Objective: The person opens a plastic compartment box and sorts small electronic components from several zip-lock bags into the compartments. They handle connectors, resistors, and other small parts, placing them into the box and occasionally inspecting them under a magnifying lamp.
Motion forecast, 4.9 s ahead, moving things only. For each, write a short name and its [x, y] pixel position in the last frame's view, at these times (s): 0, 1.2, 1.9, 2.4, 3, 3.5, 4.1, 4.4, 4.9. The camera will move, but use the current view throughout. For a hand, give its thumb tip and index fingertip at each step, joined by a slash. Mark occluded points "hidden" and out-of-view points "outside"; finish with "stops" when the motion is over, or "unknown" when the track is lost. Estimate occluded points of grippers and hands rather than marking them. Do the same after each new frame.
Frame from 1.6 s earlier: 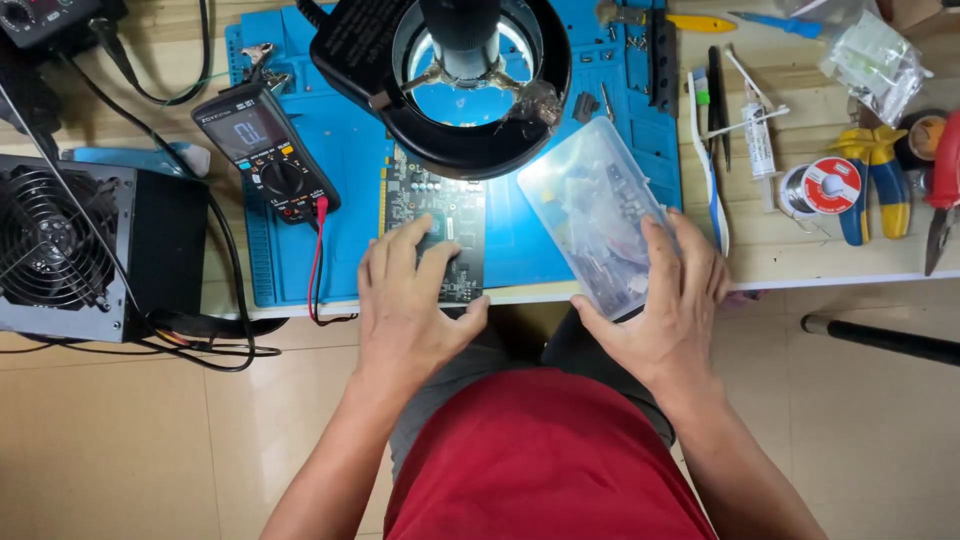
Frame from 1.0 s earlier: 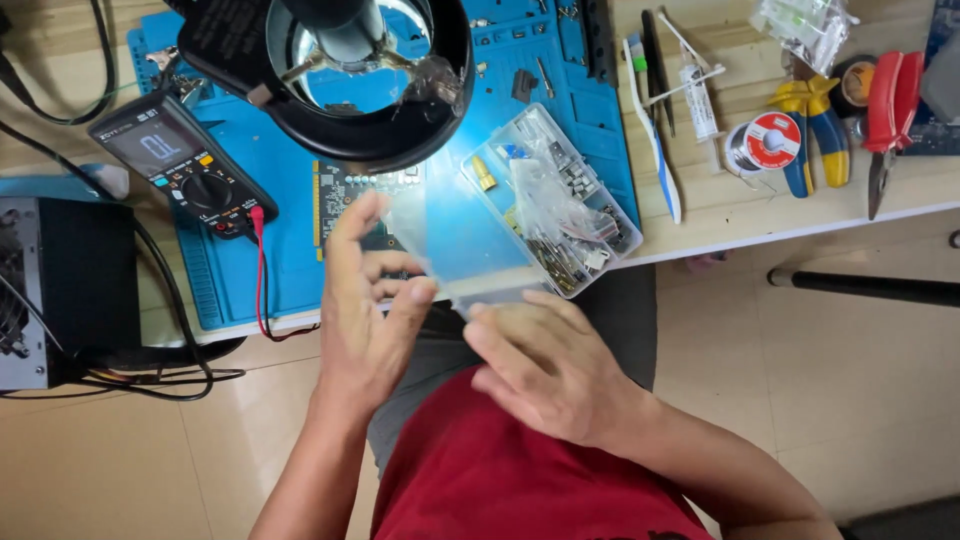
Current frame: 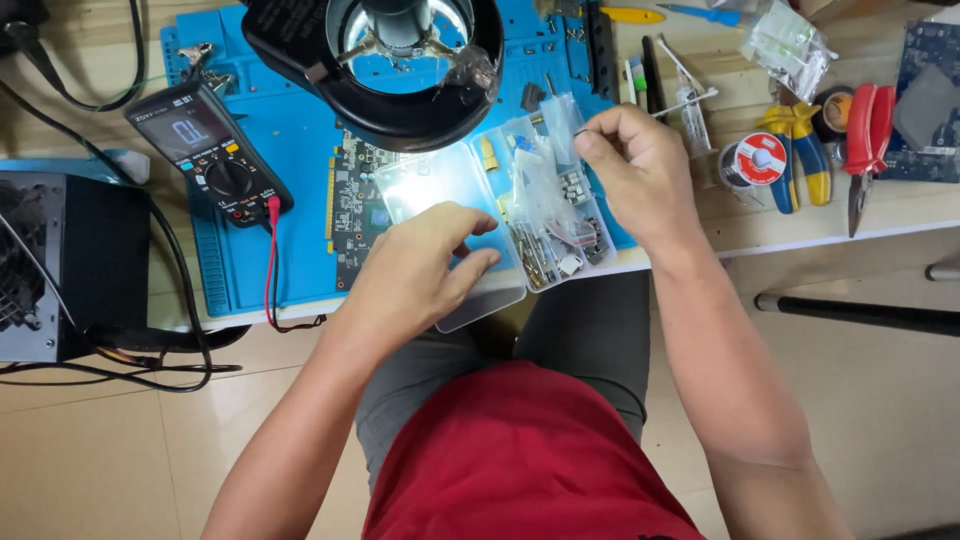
small zip bag with square black chip: [562, 127] [501, 192] [501, 202] [515, 203] [487, 236] [467, 251] [464, 248] [454, 239] [455, 222]
large zip bag with white label and blue part: [535, 165] [535, 165] [535, 165] [535, 165] [535, 165] [535, 165] [535, 165] [539, 176] [567, 158]
left hand: [488, 252]/[490, 229] [482, 191]/[488, 182] [494, 199]/[505, 183] [428, 215]/[432, 205] [491, 241]/[495, 236] [467, 238]/[475, 248] [468, 256]/[465, 250] [448, 239]/[450, 241] [459, 237]/[422, 173]
right hand: [584, 137]/[577, 141] [542, 193]/[546, 173] [527, 208]/[537, 168] [563, 194]/[545, 203] [520, 221]/[507, 244] [507, 242]/[495, 251] [544, 188]/[562, 167] [557, 184]/[575, 190] [595, 156]/[588, 180]

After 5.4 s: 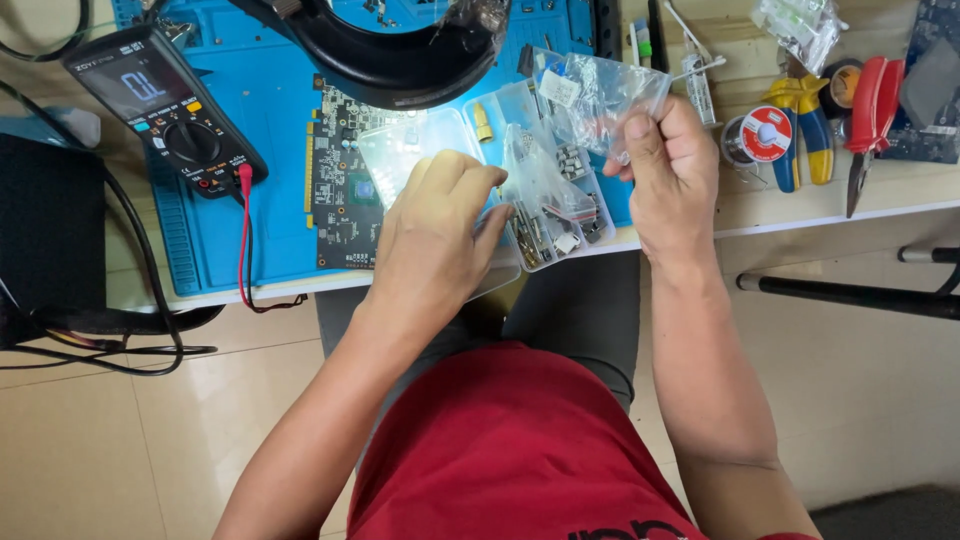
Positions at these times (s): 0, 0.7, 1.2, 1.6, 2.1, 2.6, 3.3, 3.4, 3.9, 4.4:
large zip bag with white label and blue part: [597, 102] [618, 103] [587, 122] [584, 122] [606, 118] [591, 115] [606, 109] stops
small zip bag with tiny black parts: hidden hidden [498, 152] [477, 160] [468, 218] stops
clear zip bag with red seal: [547, 180] [547, 180] [547, 180] [547, 180] [547, 180] [547, 180] [547, 152] [544, 147] [530, 97] [537, 95]
small labelled bag of black components: hidden hidden hidden hidden hidden hidden [556, 178] [554, 172] [624, 161] [607, 153]
left hand: [502, 207]/[496, 182] [544, 148]/[528, 157] [493, 154]/[489, 160] [478, 167]/[475, 175] [434, 222]/[409, 191] [516, 198]/[559, 167] [538, 146]/[532, 145] [528, 138]/[528, 144] [498, 100]/[506, 124] [505, 96]/[510, 128]
right hand: [638, 118]/[622, 122] [646, 124]/[630, 128] [614, 132]/[604, 149] [604, 136]/[604, 149] [630, 143]/[627, 143] [618, 137]/[633, 111] [583, 180]/[597, 148] [583, 176]/[588, 160] [657, 164]/[669, 158] [639, 168]/[652, 171]

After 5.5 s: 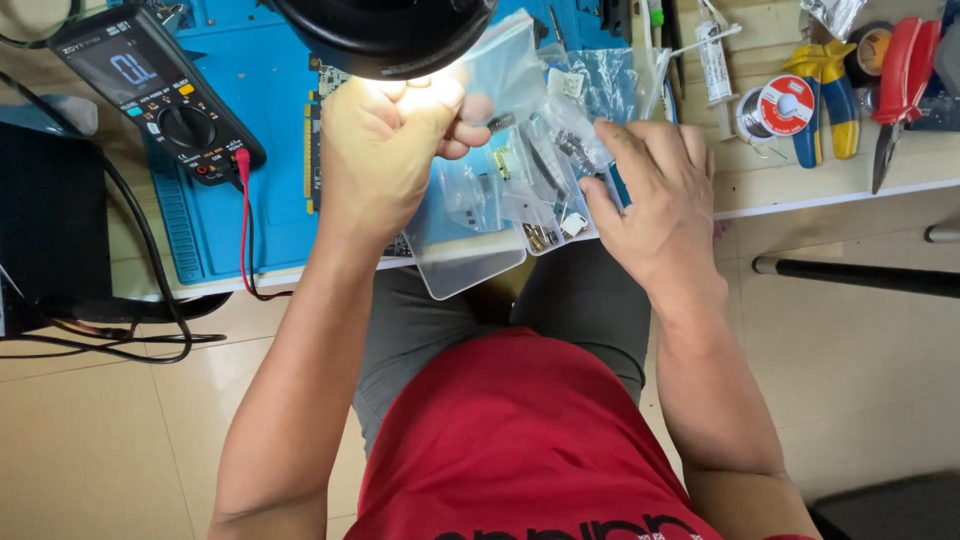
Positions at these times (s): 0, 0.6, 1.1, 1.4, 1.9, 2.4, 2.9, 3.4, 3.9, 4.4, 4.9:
clear zip bag with red seal: [498, 75] [449, 102] [530, 156] [585, 223] [738, 99] [710, 94] stops
small labelled bag of black components: [573, 138] [729, 78] [665, 106] [665, 106] [665, 106] [665, 106] hidden hidden hidden hidden hidden
small clear zip bag: hidden hidden hidden hidden hidden hidden [514, 177] [502, 197] [506, 196] [509, 218] [509, 218]
small zip bag with dark chip: hidden hidden hidden hidden hidden hidden [546, 135] [546, 135] [546, 135] [552, 122] [558, 110]
left hand: [455, 80]/[482, 108] [421, 122]/[415, 117] [499, 175]/[509, 171] [552, 231]/[559, 235] [575, 206]/[570, 226] [553, 183]/[543, 188] [503, 173]/[505, 161] [514, 193]/[504, 170] [479, 204]/[475, 185] [479, 214]/[477, 212] [483, 209]/[481, 201]
right hand: [592, 174]/[599, 125] [748, 124]/[763, 101] [643, 191]/[665, 145] [588, 236]/[589, 222] [703, 130]/[723, 126] [700, 140]/[747, 96] [611, 215]/[614, 208] [587, 191]/[585, 184] [558, 159]/[558, 165] [504, 166]/[506, 93] [593, 108]/[584, 101]

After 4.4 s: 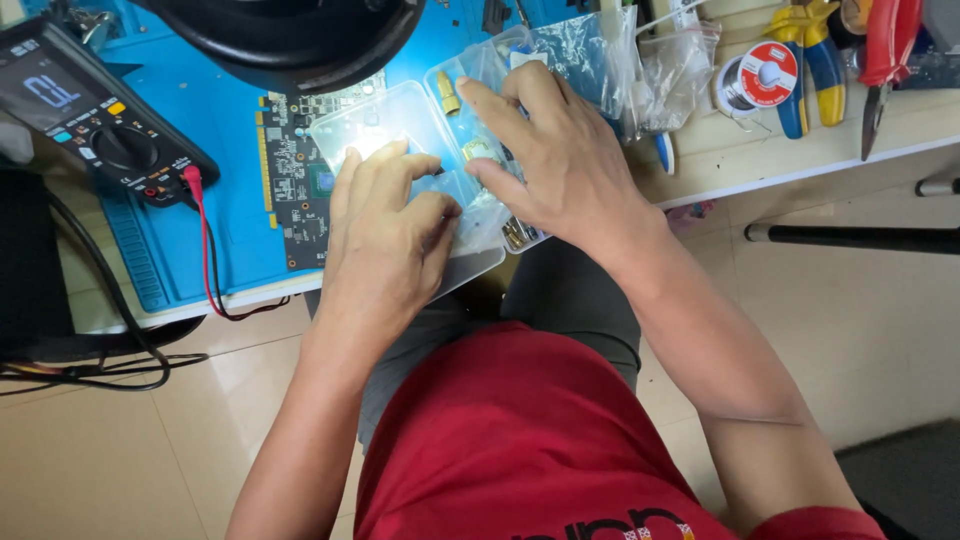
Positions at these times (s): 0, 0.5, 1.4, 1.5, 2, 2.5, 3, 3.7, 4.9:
small zip bag with dark chip: [518, 114] [524, 99] [458, 102] [451, 104] [447, 104] [517, 118] hidden hidden hidden
small zip bag with white label: hidden hidden [523, 154] [523, 154] [520, 157] [567, 139] [560, 147] [509, 160] [515, 165]
left hand: [450, 216]/[447, 214] [453, 211]/[449, 204] [438, 96]/[430, 144] [426, 99]/[430, 129] [430, 99]/[432, 121] [513, 122]/[503, 98] [558, 107]/[541, 104] [527, 163]/[523, 136] [510, 180]/[502, 149]
right hand: [474, 162]/[467, 86] [561, 95]/[551, 88] [560, 115]/[548, 101] [532, 151]/[534, 130] [528, 149]/[536, 166] [599, 117]/[590, 138] [592, 121]/[581, 133] [541, 159]/[538, 151] [540, 176]/[527, 147]

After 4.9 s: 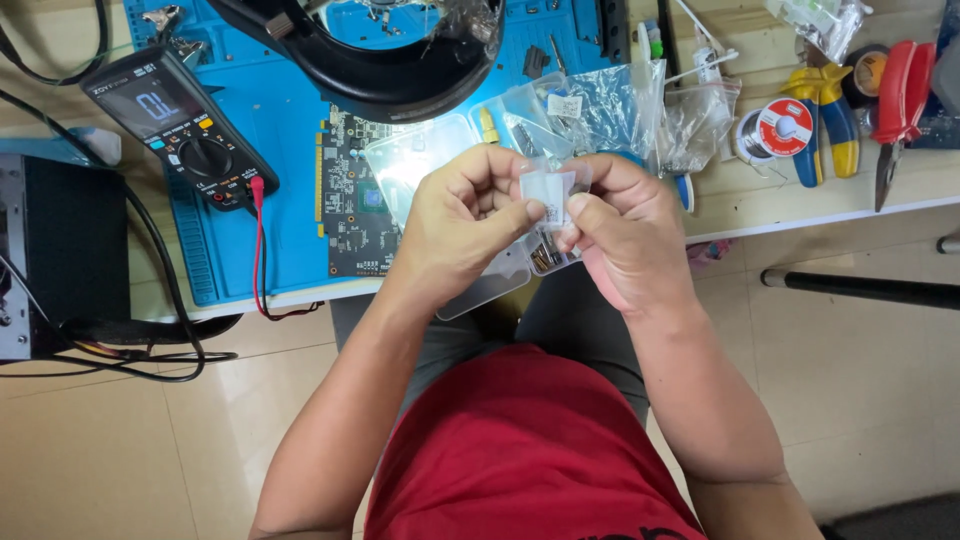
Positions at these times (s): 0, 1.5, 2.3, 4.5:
small zip bag with white label: [547, 195] [476, 196] [536, 210] hidden
left hand: [541, 208]/[536, 180] [483, 212]/[486, 151] [505, 236]/[500, 150] [587, 209]/[534, 152]
right hand: [568, 207]/[558, 180] [533, 233]/[515, 227] [549, 204]/[566, 211] [740, 353]/[709, 339]

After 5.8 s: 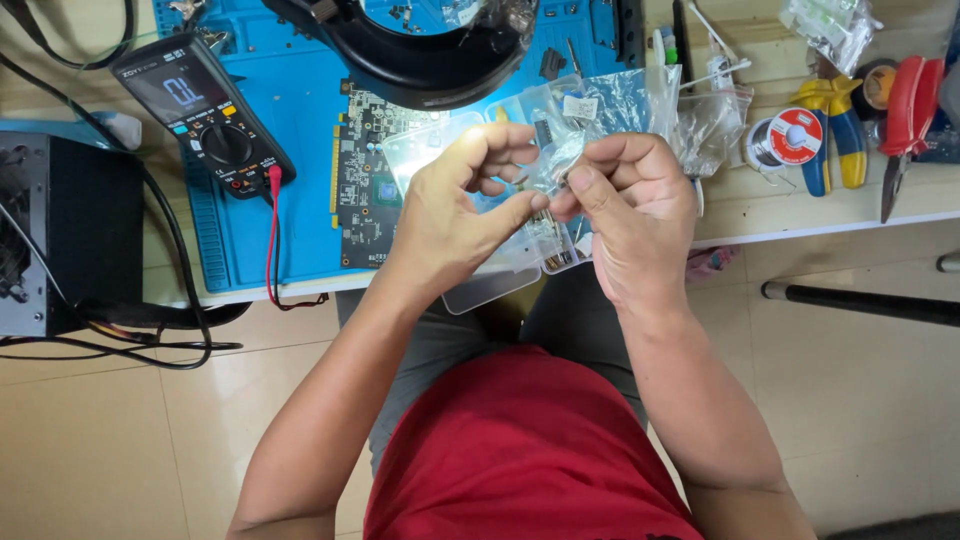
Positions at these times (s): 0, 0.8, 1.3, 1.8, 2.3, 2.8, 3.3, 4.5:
small zip bag with tiny components: [555, 165] [527, 181] [495, 99] [534, 53] stops
small zip bag with long black chip: [543, 132] [543, 132] [543, 132] [543, 132] [546, 158] [556, 120] hidden hidden
small transparent zip bag: hidden hidden hidden hidden hidden hidden [549, 246] [600, 178]
left hand: [542, 197]/[528, 133] [513, 171]/[510, 146] [491, 111]/[457, 143] [531, 121]/[529, 108] [558, 213]/[549, 173] [545, 138]/[537, 129] [467, 160]/[452, 163] [457, 240]/[454, 239]
right hand: [574, 169]/[591, 152] [544, 174]/[559, 167] [593, 192]/[602, 188] [605, 203]/[607, 193] [583, 212]/[560, 173] [601, 216]/[592, 144] [542, 251]/[542, 236] [621, 185]/[618, 169]

